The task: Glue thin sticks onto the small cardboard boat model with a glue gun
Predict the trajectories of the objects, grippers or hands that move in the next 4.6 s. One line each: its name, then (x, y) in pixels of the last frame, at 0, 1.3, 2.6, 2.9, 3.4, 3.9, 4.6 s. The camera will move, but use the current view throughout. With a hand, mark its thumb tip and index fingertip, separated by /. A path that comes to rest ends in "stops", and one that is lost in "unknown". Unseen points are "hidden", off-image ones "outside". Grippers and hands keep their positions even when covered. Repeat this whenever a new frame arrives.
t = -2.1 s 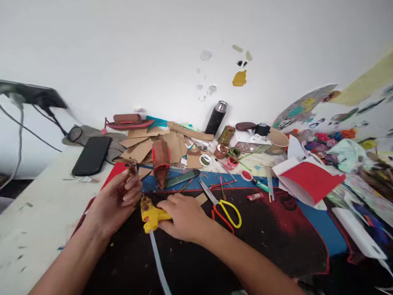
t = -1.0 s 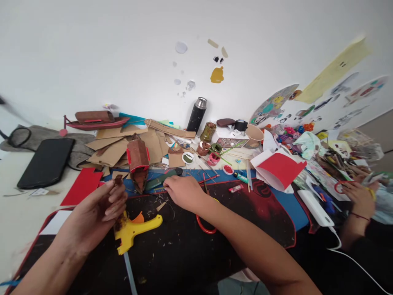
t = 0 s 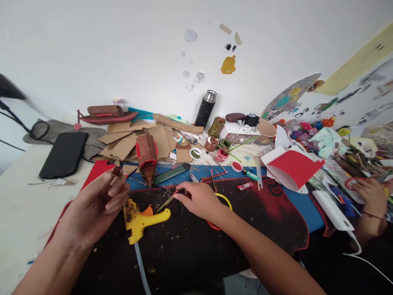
thin olive stick with red tip: (168, 201) (169, 194) (179, 185) (177, 180) (172, 184) (173, 185) (179, 190)
small brown cardboard paddle blade: (117, 170) (160, 169) (169, 179) (164, 177) (159, 180) (160, 183) (166, 187)
left hand: (121, 179)/(109, 189) (166, 170)/(150, 185) (173, 179)/(167, 178) (166, 175)/(160, 174) (157, 177)/(153, 176) (159, 180)/(153, 180) (167, 184)/(161, 182)
right hand: (174, 196)/(176, 192) (179, 183)/(179, 186) (190, 180)/(189, 184) (198, 176)/(197, 179) (212, 176)/(217, 177) (210, 178)/(213, 180) (209, 176)/(209, 180)

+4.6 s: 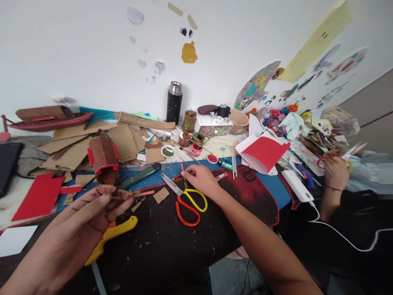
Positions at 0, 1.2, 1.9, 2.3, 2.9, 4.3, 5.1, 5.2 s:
thin olive stick with red tip: (138, 195) (152, 187) (149, 184) (152, 180) (154, 179) stops
small brown cardboard paddle blade: (118, 195) (136, 188) (133, 196) (139, 191) (142, 191) (145, 194) stops
left hand: (116, 192)/(113, 190) (132, 182)/(133, 183) (135, 186)/(137, 184) (141, 187)/(143, 190) (144, 189)/(144, 194) (149, 193)/(145, 199) stops
right hand: (182, 173)/(183, 177) (159, 186)/(159, 186) (163, 171)/(166, 178) (165, 165)/(168, 174) stops

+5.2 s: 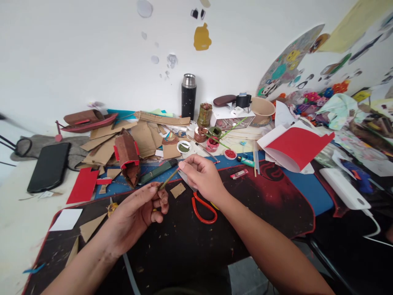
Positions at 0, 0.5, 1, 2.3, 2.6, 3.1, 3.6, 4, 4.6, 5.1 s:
thin olive stick with red tip: (170, 177) (170, 178) (169, 179) (195, 173) (189, 178) (188, 178) (188, 178) (188, 177) (191, 177) (209, 171)
small brown cardboard paddle blade: (161, 189) (161, 189) (160, 191) (189, 182) (183, 188) (183, 188) (184, 188) (183, 187) (186, 188) (209, 181)
left hand: (162, 189)/(163, 194) (160, 184)/(166, 192) (163, 186)/(163, 195) (174, 186)/(177, 186) (182, 182)/(181, 190) (184, 186)/(181, 197) (187, 187)/(182, 198) (187, 187)/(181, 199) (180, 182)/(183, 195) (168, 183)/(172, 188)
right hand: (176, 162)/(183, 170) (176, 164)/(184, 171) (176, 164)/(182, 172) (199, 161)/(205, 166) (191, 164)/(198, 171) (188, 166)/(197, 170) (188, 165)/(196, 171) (187, 167)/(196, 171) (191, 166)/(198, 170) (207, 163)/(212, 165)

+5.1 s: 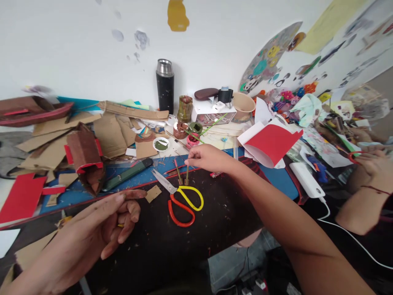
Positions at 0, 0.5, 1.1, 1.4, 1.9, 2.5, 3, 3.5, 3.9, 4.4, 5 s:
thin olive stick with red tip: (187, 171) (185, 169) (185, 169) (184, 169) (175, 168) (136, 179) (130, 185) (130, 186) (129, 187) (126, 190) (125, 192)
small brown cardboard paddle blade: (187, 182) (185, 180) (185, 179) (185, 179) (170, 180) (120, 193) (114, 201) (115, 200) (112, 201) (108, 207) (109, 207)
left hand: (131, 194)/(142, 194) (128, 192)/(137, 193) (136, 195)/(141, 196) (137, 194)/(142, 195) (139, 197)/(141, 190) (127, 196)/(129, 187) (121, 199)/(126, 198) (118, 200)/(122, 200) (118, 198)/(120, 201) (98, 203)/(119, 193) (107, 215)/(113, 195)
right hand: (185, 163)/(191, 165) (183, 161)/(188, 164) (182, 162)/(187, 164) (182, 162)/(187, 164) (175, 156)/(182, 161) (141, 162)/(154, 171) (137, 167)/(149, 176) (137, 168)/(148, 177) (136, 169)/(148, 178) (135, 171)/(148, 178) (138, 178)/(142, 179)

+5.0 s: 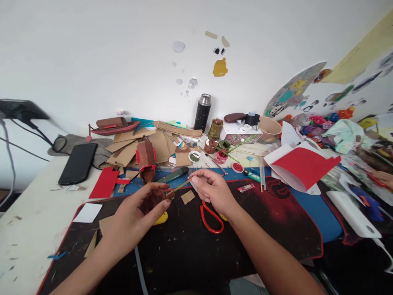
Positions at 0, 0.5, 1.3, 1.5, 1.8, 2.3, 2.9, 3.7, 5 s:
thin olive stick with red tip: (180, 187) (180, 188) (180, 189) (180, 189) (180, 189) (180, 190) (180, 190) (180, 190) (169, 199)
small brown cardboard paddle blade: (170, 195) (170, 197) (170, 196) (170, 196) (170, 197) (169, 198) (169, 199) (168, 199) (165, 205)
left hand: (171, 200)/(169, 189) (170, 200)/(168, 195) (170, 198)/(167, 195) (169, 198)/(166, 195) (169, 198)/(166, 194) (171, 201)/(166, 194) (169, 200)/(165, 198) (156, 197)/(153, 192) (167, 205)/(164, 208)
right hand: (192, 177)/(190, 180) (190, 178)/(189, 182) (191, 182)/(189, 184) (191, 183)/(189, 185) (190, 183)/(188, 186) (191, 181)/(191, 185) (189, 182)/(189, 186) (189, 182)/(189, 185) (168, 198)/(168, 197)

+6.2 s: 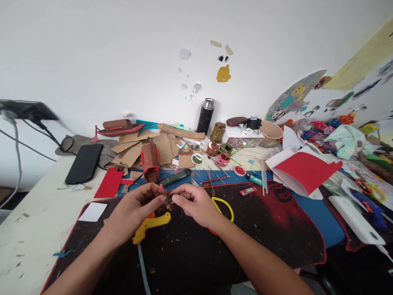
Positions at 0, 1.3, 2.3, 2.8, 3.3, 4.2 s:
thin olive stick with red tip: (166, 194) (163, 204) (147, 199) (146, 202) (160, 205) (155, 194)
small brown cardboard paddle blade: (170, 205) hidden (160, 202) (159, 207) (169, 217) (164, 203)
miniature oar with red tip: (211, 184) (211, 184) (211, 183) (203, 188) (168, 194) (157, 188)
left hand: (170, 196)/(164, 197) (162, 203)/(158, 202) (144, 199)/(136, 198) (138, 196)/(135, 196) (157, 192)/(158, 188) (149, 183)/(150, 184)
right hand: (170, 197)/(170, 198) (168, 208)/(167, 207) (207, 185)/(213, 185) (199, 185)/(203, 191) (166, 193)/(172, 197) (160, 186)/(161, 188)

